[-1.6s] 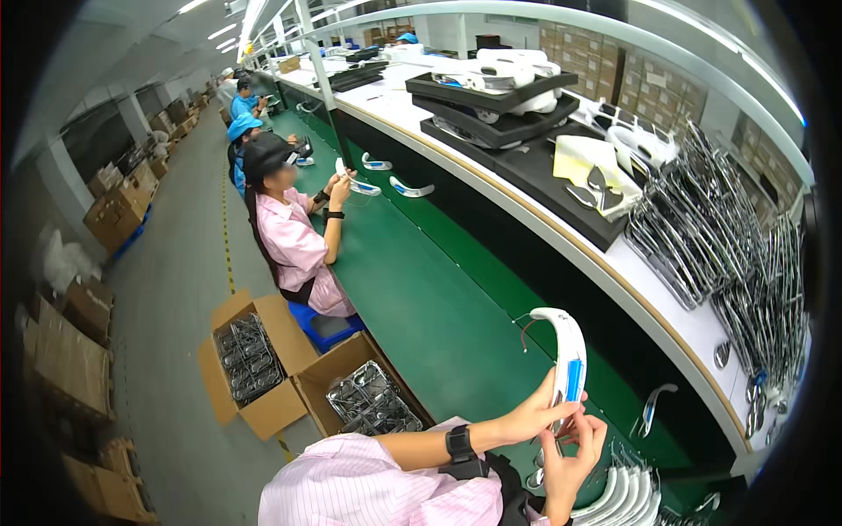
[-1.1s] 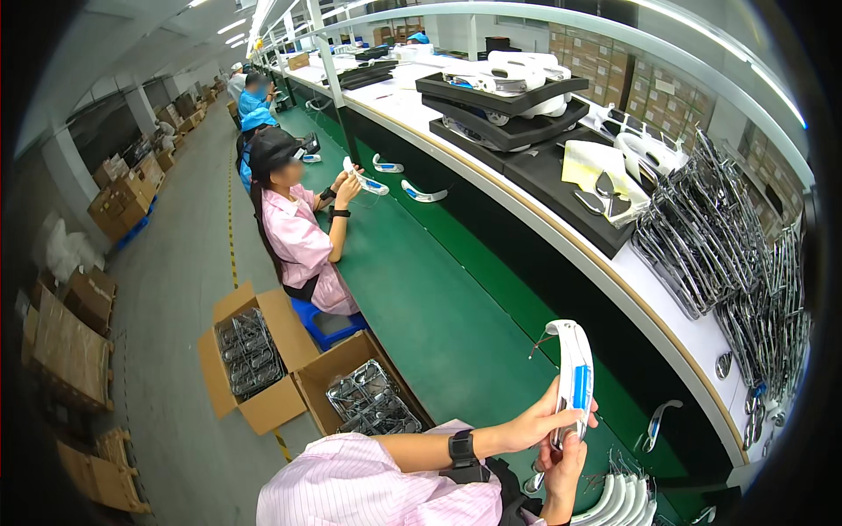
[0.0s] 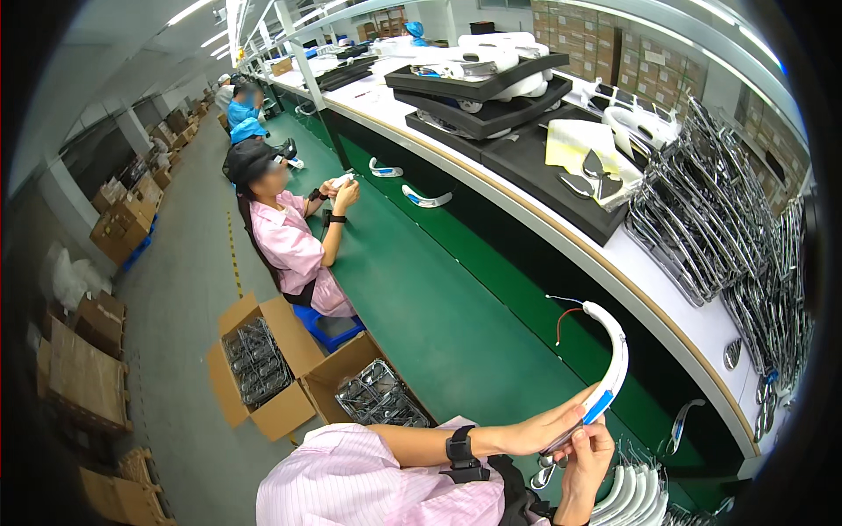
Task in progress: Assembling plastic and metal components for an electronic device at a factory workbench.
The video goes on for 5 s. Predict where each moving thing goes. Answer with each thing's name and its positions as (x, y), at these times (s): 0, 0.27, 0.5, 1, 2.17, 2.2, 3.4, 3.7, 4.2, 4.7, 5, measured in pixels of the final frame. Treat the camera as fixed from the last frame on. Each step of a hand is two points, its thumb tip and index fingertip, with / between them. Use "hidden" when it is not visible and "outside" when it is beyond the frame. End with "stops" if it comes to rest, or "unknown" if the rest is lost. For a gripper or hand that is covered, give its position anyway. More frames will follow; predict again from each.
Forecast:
white curved housing with blue battery: (616, 362) (600, 374) (597, 369) (713, 434) stops
white curved housing with blue battery: (614, 489) (614, 489) (614, 489) (614, 489) (686, 489) (693, 489) hidden hidden (667, 414) (695, 414) (695, 414)
chrome teardrop cap: (563, 438) (547, 414) (541, 378) (662, 425) stops
chrome teardrop cap: hidden hidden (560, 448) (559, 448) (651, 516) (656, 511) outside outside (628, 450) (623, 394) (623, 394)
chrome teardrop cap: hidden hidden (538, 471) (538, 471) hidden hidden hidden hidden (537, 475) (557, 518) outside
left hand: (583, 407)/(600, 381) (572, 396)/(573, 400) (536, 391)/(548, 371) (598, 396)/(611, 362) (630, 508)/(661, 479) (634, 509)/(668, 474) (646, 503)/(654, 491) (650, 504)/(656, 496) (593, 410)/(603, 387) (562, 508)/(577, 494) (571, 511)/(588, 502)
right hand: (578, 431)/(579, 435) (569, 421)/(563, 429) (557, 468)/(571, 465) (561, 455)/(565, 453) outside/(654, 522) (636, 522)/(664, 515) outside outside (545, 473)/(553, 475) (558, 520)/(557, 520) outside

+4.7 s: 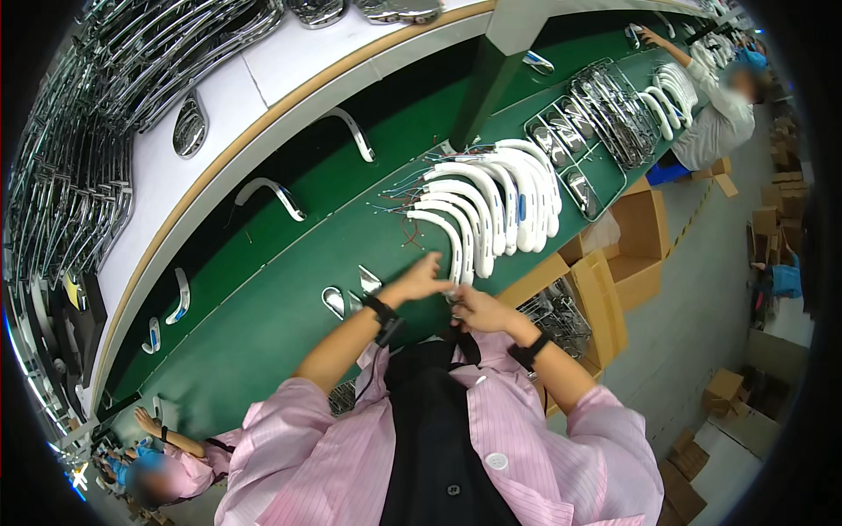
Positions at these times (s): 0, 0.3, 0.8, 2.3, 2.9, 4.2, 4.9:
white curved housing with blue battery: (451, 238) (445, 250) (351, 342) (348, 260) (350, 149) stops
white curved housing with blue battery: (464, 230) (464, 230) (464, 230) (464, 230) (464, 230) (311, 286) (363, 321)
chrome teardrop cap: (454, 302) (519, 288) (417, 328) (382, 332) hidden hidden hidden
chrome teardrop cap: (370, 280) (370, 280) hidden hidden (372, 288) (400, 359) (427, 363)
left hand: (450, 285)/(441, 258) (451, 287)/(452, 255) (409, 343)/(382, 274) (335, 291)/(381, 279) (267, 220)/(260, 214) (387, 335)/(340, 286) (421, 355)/(390, 298)
right hand: (454, 307)/(457, 302) (525, 291)/(513, 277) (423, 357)/(437, 323) (378, 327)/(381, 315) (375, 291)/(381, 280) (402, 374)/(400, 322) (422, 378)/(415, 371)

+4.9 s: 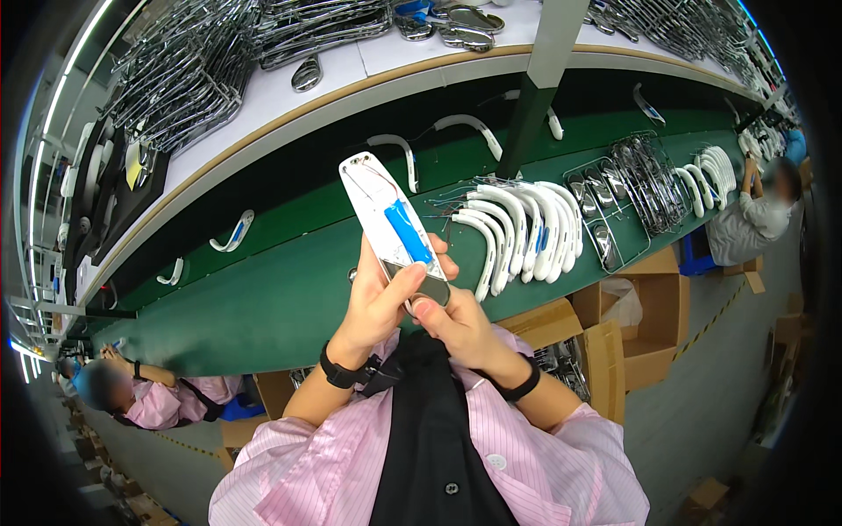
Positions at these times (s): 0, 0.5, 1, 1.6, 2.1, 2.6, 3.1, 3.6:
white curved housing with blue battery: (387, 217) (420, 214) (340, 199) (372, 158) stops
white curved housing with blue battery: (236, 235) (236, 235) (236, 235) (236, 235) (222, 183) (219, 188) (243, 231) (327, 229)
chrome teardrop cap: (424, 285) (417, 314) hidden hidden hidden hidden hidden hidden
chrome teardrop cap: (373, 290) (373, 290) (373, 290) (404, 276) (424, 293) (424, 288) (310, 267) (384, 293)
left hand: (421, 267)/(411, 222) (391, 261)/(424, 227) (359, 238)/(351, 214) (268, 243)/(264, 233) (303, 201)/(304, 204) (283, 223)/(288, 227) (271, 250)/(307, 229) (383, 279)/(367, 238)
right hand: (415, 309)/(410, 313) (412, 314)/(418, 266) (398, 281)/(407, 281) (410, 284)/(415, 281) (433, 296)/(431, 299) (424, 298)/(432, 292) (332, 292)/(338, 246) (389, 313)/(403, 267)

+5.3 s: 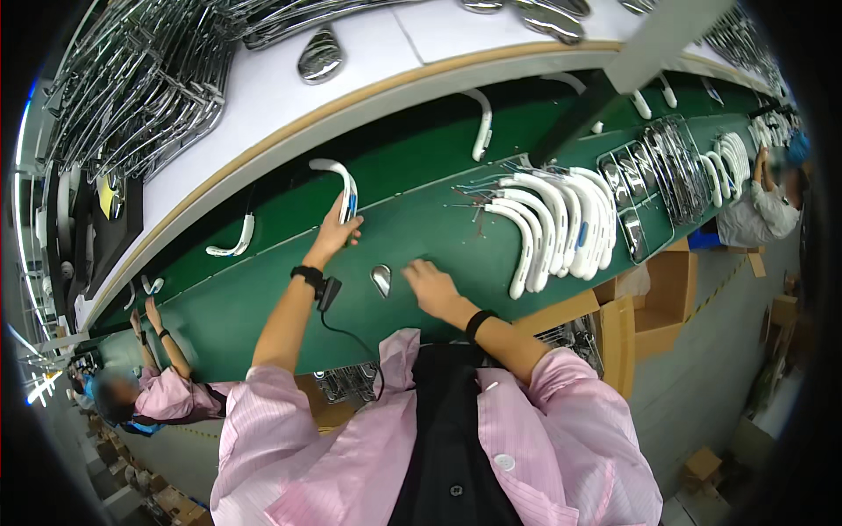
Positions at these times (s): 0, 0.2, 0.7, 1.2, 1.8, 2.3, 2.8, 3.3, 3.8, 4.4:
white curved housing with blue battery: (347, 188) (355, 186) (381, 181) (434, 172) stops
white curved housing with blue battery: (241, 242) (241, 242) (260, 240) (295, 237) (423, 304) (446, 322) (472, 298) (453, 290) (448, 309) (456, 309)
chrome teardrop cap: (382, 279) (397, 276) (428, 270) (416, 275) (465, 350) (479, 371) (459, 380) (430, 372) (421, 406) (433, 392)
left hand: (363, 218)/(348, 190) (338, 191)/(330, 182) (244, 255)/(240, 252) (283, 242)/(314, 230) (469, 338)/(436, 274) (475, 370)/(462, 297) (425, 347)/(459, 286) (413, 327)/(458, 276) (409, 358)/(482, 344) (415, 324)/(482, 347)
right hand: (415, 288)/(414, 266) (392, 299)/(371, 289) (426, 267)/(430, 265) (425, 287)/(422, 243) (462, 365)/(488, 327) (475, 378)/(461, 366) (465, 386)/(469, 313) (436, 382)/(444, 303) (431, 392)/(433, 328) (451, 391)/(443, 304)

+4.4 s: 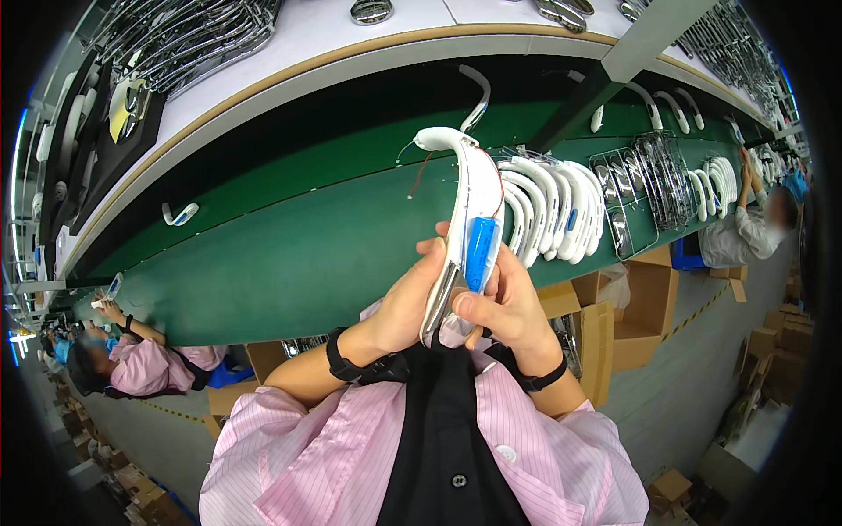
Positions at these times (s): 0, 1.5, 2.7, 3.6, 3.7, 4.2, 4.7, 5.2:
white curved housing with blue battery: (478, 197) (350, 211) (386, 192) (490, 199) (491, 202) (479, 191) (540, 239) (494, 218)
chrome teardrop cap: (438, 310) (502, 296) (480, 284) (475, 319) (476, 315) (469, 310) (477, 354) (456, 313)
left hand: (426, 236)/(489, 271) (483, 315)/(472, 218) (446, 268)/(476, 200) (482, 270)/(519, 288) (480, 264)/(515, 290) (449, 236)/(509, 260) (483, 327)/(515, 330) (453, 263)/(507, 277)
right hand: (461, 300)/(451, 232) (499, 336)/(515, 294) (460, 320)/(492, 300) (485, 320)/(486, 264) (487, 315)/(487, 262) (502, 307)/(548, 243) (482, 361)/(486, 309) (464, 330)/(469, 267)

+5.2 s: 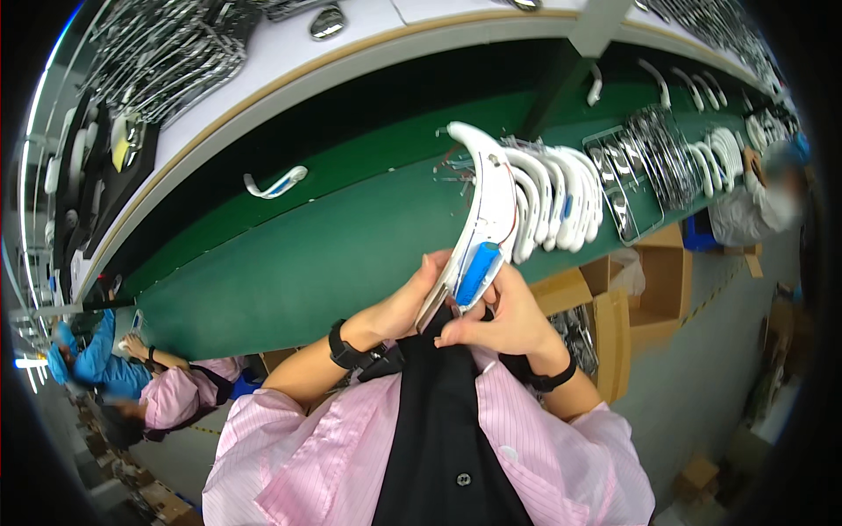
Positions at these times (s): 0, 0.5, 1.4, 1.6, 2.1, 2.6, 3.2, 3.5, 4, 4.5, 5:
white curved housing with blue battery: (491, 213) (432, 214) (401, 130) (395, 117) stops
white curved housing with blue battery: (274, 188) (274, 188) (322, 171) (298, 183) (432, 207) (488, 212) (481, 210) stops
wire frame holding chrome caps: (622, 184) (622, 184) (622, 184) (622, 184) (622, 184) (627, 172) (621, 149) (498, 243) (304, 255) (272, 239) (303, 226)
left hand: (421, 255)/(486, 267) (412, 244)/(426, 250) (340, 173)/(337, 169) (323, 201)/(317, 192) (445, 246)/(434, 249) (501, 244)/(477, 222) (489, 221)/(462, 164) (483, 263)/(490, 217) (290, 281)/(313, 279) (282, 268)/(297, 275) (303, 251)/(314, 265)
right hand: (443, 322)/(442, 259) (398, 270)/(400, 249) (502, 384)/(507, 388) (511, 345)/(516, 349) (588, 270)/(598, 263) (603, 226)/(624, 204) (608, 237)/(624, 201) (562, 286)/(548, 240) (404, 195)/(385, 203) (335, 216)/(308, 222) (369, 212)/(346, 199)

